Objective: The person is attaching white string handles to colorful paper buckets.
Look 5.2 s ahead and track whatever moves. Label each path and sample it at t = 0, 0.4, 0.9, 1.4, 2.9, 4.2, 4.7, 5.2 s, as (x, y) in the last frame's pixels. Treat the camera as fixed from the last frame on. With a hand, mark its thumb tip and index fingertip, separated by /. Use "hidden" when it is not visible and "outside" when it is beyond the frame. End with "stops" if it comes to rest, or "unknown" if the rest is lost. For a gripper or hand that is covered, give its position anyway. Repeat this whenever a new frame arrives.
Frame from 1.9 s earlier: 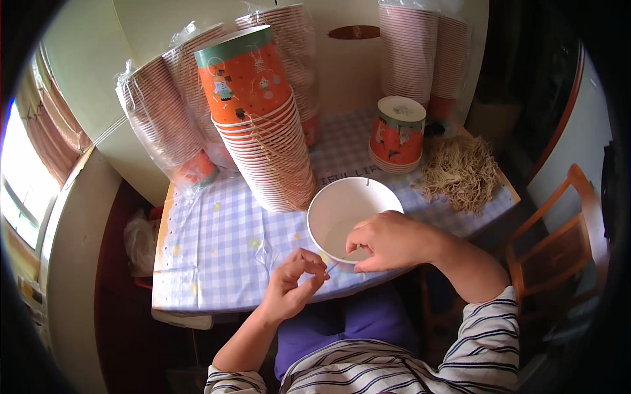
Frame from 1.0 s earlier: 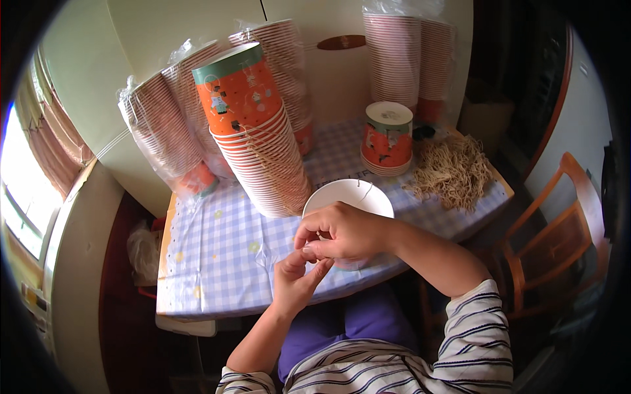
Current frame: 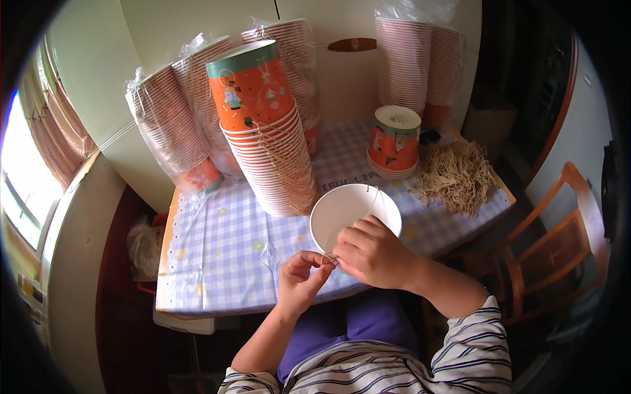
orange paper bucket with white inside: (355, 221) (353, 223) (341, 214) (330, 213) (333, 209) (352, 205) stops
thin string handle: (332, 259) (348, 243) (332, 244) (321, 241) (325, 240) (340, 232) (339, 238) (341, 230)
left hand: (329, 267)/(327, 261) (329, 273)/(323, 271) (330, 266)/(325, 263) (332, 265)/(326, 262) (332, 264)/(330, 261) (333, 261)/(335, 258) (331, 259)/(333, 254) (328, 257)/(339, 242)
right hand: (343, 261)/(343, 256) (349, 280)/(346, 271) (341, 263)/(341, 257) (342, 259)/(343, 255) (345, 253)/(340, 253) (347, 246)/(338, 249) (350, 249)/(346, 251) (345, 252)/(339, 250)

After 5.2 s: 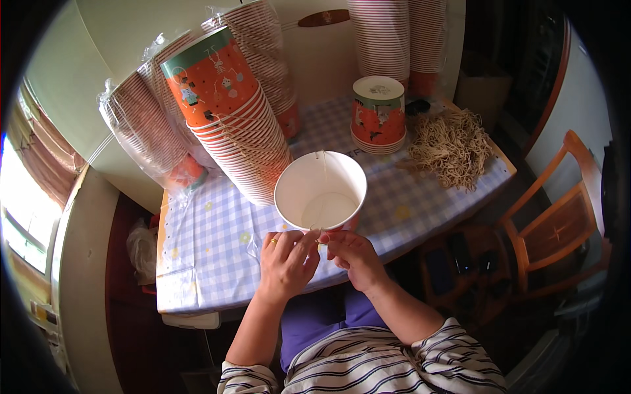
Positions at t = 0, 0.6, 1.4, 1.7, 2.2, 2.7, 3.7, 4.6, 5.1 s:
thin string handle: (321, 217) (319, 217) (312, 219) (313, 220) (311, 220) (310, 219) (306, 220) stops
left hand: (310, 246)/(318, 231) (298, 238)/(306, 219) (309, 258)/(311, 254) (308, 256)/(310, 252) (308, 257)/(312, 250) (308, 258)/(313, 252) (310, 255)/(309, 254) (317, 258)/(315, 243) (315, 253)/(313, 246)

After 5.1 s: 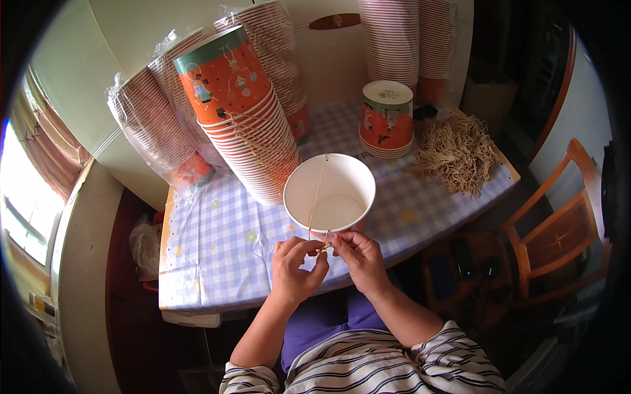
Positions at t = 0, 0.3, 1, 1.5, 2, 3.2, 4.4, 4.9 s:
right hand: (336, 240)/(329, 239) (334, 241)/(328, 242) (330, 247)/(324, 242) (330, 245)/(325, 244) (331, 244)/(325, 242) (332, 243)/(325, 245) (340, 238)/(335, 241) (324, 251)/(321, 249)

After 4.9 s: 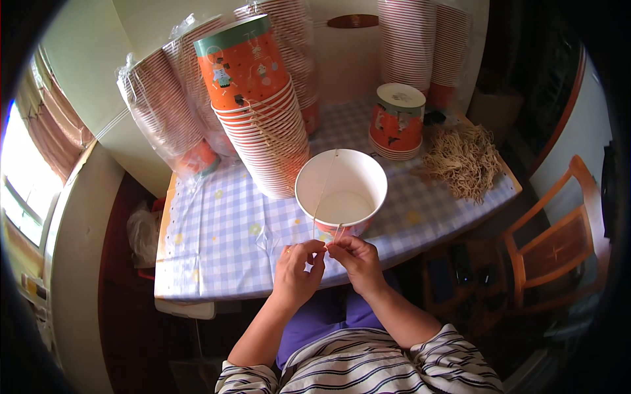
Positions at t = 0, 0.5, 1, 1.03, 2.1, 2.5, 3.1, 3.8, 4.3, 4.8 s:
thin string handle: (314, 225) (306, 227) (312, 225) (313, 225) (318, 226) (321, 226) (346, 192) hidden hidden hidden
left hand: (322, 254)/(320, 247) (316, 252)/(321, 245) (343, 250)/(344, 243) (343, 250)/(344, 243) (342, 256)/(345, 251) (343, 264)/(349, 255) (321, 234)/(331, 210) (334, 228)/(341, 214) (348, 223)/(352, 215) (352, 224)/(353, 216)
right hand: (330, 247)/(327, 245) (345, 231)/(342, 231) (354, 234)/(351, 234) (354, 235)/(350, 234) (353, 225)/(349, 228) (361, 227)/(362, 227) (363, 181)/(351, 179) (365, 243)/(359, 229) (363, 223)/(368, 217) (357, 228)/(359, 221)

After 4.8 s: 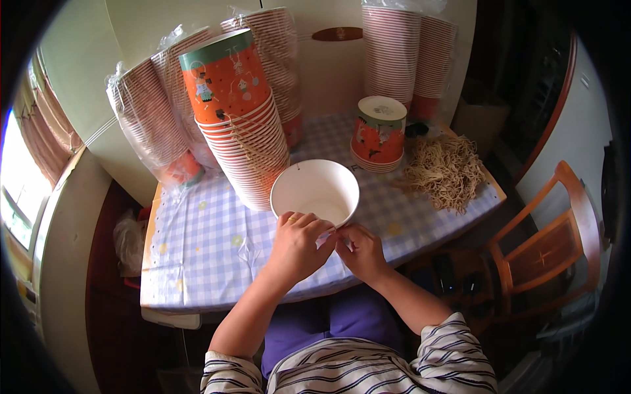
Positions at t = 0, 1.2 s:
left hand: (331, 236)/(331, 229) (336, 237)/(341, 216)

